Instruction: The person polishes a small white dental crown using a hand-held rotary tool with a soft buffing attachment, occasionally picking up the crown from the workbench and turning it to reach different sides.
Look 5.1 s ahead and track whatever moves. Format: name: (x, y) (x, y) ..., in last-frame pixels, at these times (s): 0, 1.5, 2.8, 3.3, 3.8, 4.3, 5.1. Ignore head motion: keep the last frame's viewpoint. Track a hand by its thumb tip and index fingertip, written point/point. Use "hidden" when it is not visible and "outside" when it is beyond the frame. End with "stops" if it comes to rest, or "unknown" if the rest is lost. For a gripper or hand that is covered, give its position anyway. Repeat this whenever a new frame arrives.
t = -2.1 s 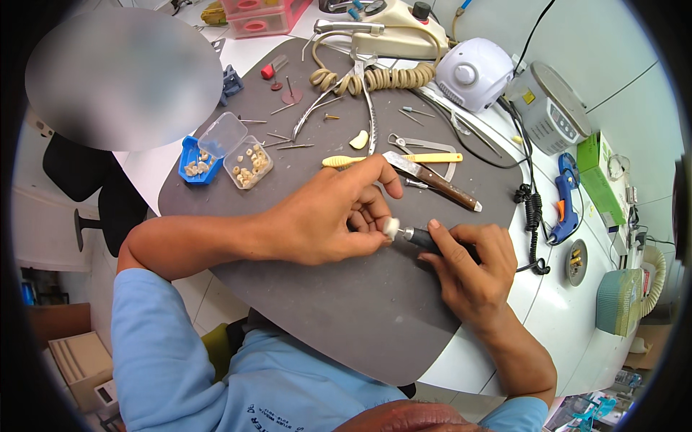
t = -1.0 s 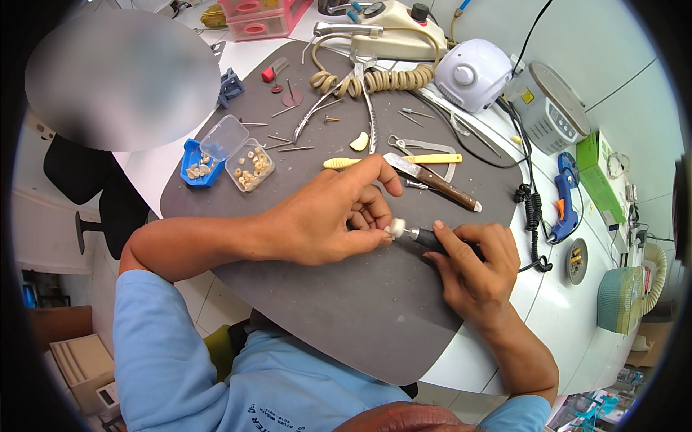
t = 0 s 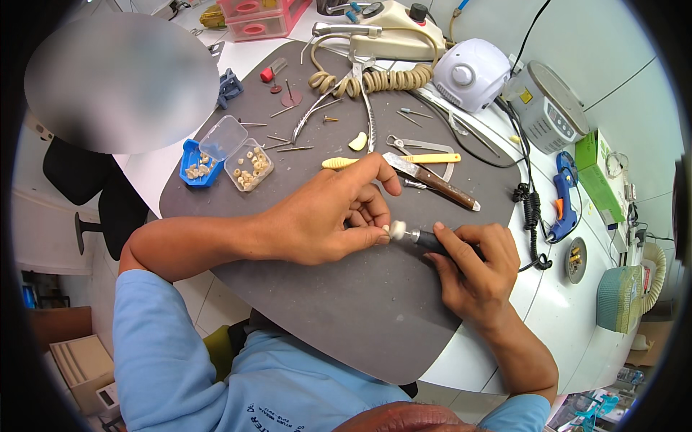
black rotary tool with white buffing wheel: (432, 241) (426, 237) (429, 225) (434, 233) (440, 238) (444, 244) (440, 246)
small white dental crown: (386, 228) (384, 232) (214, 80) (205, 171) (206, 171) hidden hidden
left hand: (381, 236)/(390, 195) (380, 233)/(388, 194) (213, 92)/(205, 78) (204, 174)/(199, 167) (202, 180)/(198, 175) (217, 184)/(213, 170) (258, 187)/(249, 168)
right hand: (434, 257)/(438, 227) (426, 256)/(433, 223) (430, 238)/(438, 221) (435, 245)/(440, 220) (437, 248)/(445, 221) stops

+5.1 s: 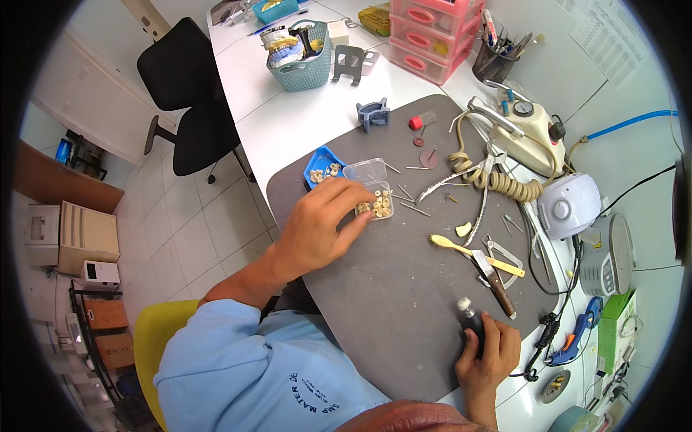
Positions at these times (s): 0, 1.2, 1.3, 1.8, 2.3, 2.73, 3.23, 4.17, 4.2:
black rotary tool with white buffing wheel: (474, 327) (474, 326) (473, 326) (472, 325) (471, 324) (547, 301) (553, 307) (524, 316) (525, 316)
small white dental crown: hidden hidden hidden hidden (409, 214) (504, 263) (511, 253) (492, 254) (492, 255)
left hand: (369, 218)/(370, 201) (389, 208)/(392, 203) (391, 208)/(393, 203) (391, 207)/(393, 201) (392, 219)/(393, 216) (488, 262)/(484, 251) (509, 251)/(511, 243) (491, 253)/(499, 254) (491, 256)/(499, 256)

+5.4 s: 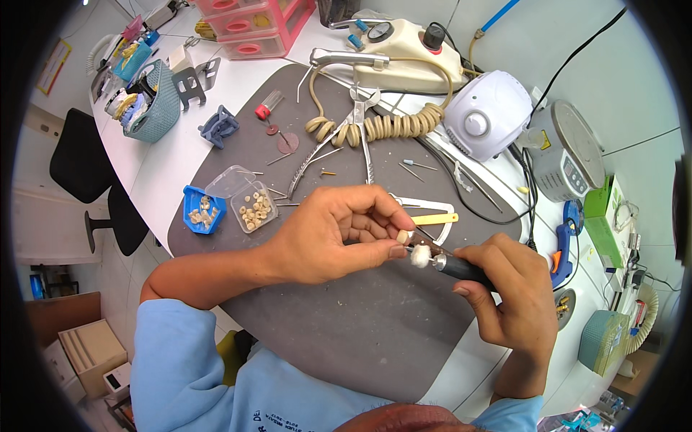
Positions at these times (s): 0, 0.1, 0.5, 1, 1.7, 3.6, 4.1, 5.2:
black rotary tool with white buffing wheel: (468, 271) (468, 271) (467, 270) (460, 261) (448, 258) (416, 288) stops
small white dental crown: (403, 237) (403, 235) (403, 233) (401, 242) (400, 246) (372, 190) (383, 197) (395, 202)
left hand: (396, 252)/(405, 228) (396, 251)/(403, 227) (394, 248)/(401, 223) (395, 258)/(403, 235) (393, 261)/(404, 238) (371, 202)/(369, 181) (382, 208)/(381, 186) (392, 214)/(394, 193)
right hand: (451, 287)/(462, 260) (451, 287)/(462, 260) (452, 285)/(462, 259) (447, 279)/(456, 251) (440, 277)/(449, 245) (546, 317)/(582, 283) unknown

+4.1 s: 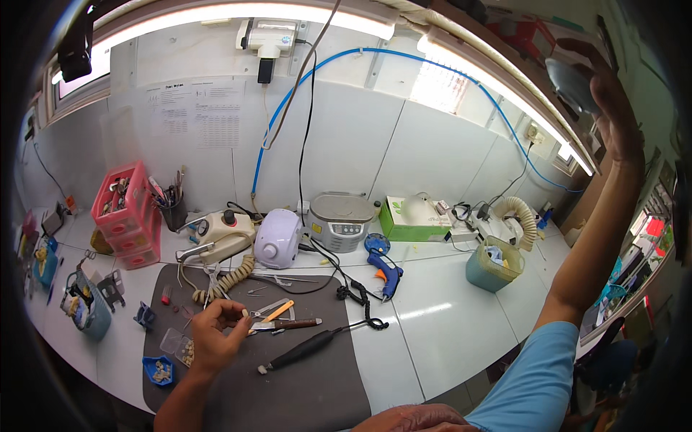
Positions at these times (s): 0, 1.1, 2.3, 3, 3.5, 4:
black rotary tool with white buffing wheel: (302, 350) (302, 350) (314, 338) (310, 341) stops
small white dental crown: (245, 313) (250, 311) (271, 338) (281, 348) stops
left hand: (248, 319)/(241, 309) (252, 317)/(247, 307) (270, 345)/(269, 336) (281, 357)/(277, 351) stops

